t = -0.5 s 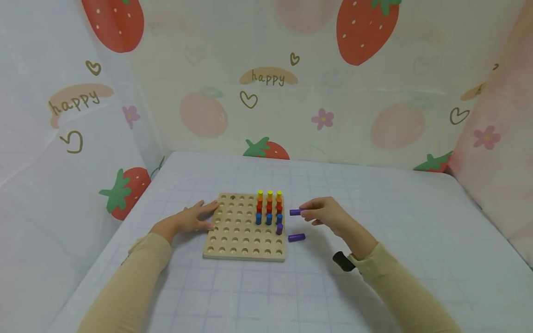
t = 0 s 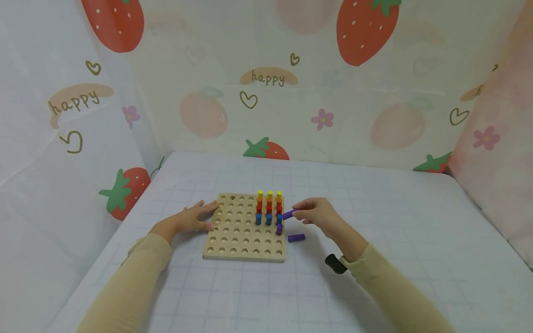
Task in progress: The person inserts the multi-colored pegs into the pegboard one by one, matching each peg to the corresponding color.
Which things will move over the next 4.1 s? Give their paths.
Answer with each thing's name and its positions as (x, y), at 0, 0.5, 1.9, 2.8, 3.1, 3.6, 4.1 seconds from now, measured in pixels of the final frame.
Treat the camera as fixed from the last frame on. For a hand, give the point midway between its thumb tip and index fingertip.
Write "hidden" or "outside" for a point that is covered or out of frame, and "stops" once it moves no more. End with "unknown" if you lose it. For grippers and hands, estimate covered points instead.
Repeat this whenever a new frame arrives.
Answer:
purple peg: (288, 215) (281, 218) (270, 228) stops
right hand: (289, 208) (281, 209) (268, 219) (284, 214) (289, 218) (293, 227) (296, 232)

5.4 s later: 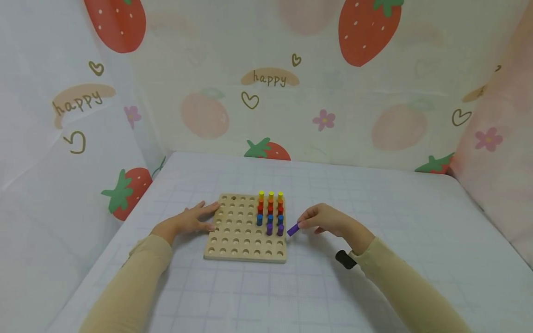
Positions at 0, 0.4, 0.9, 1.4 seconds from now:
purple peg: (294, 229) (286, 220) (279, 219) hidden
right hand: (293, 221) (286, 213) (277, 208) unknown

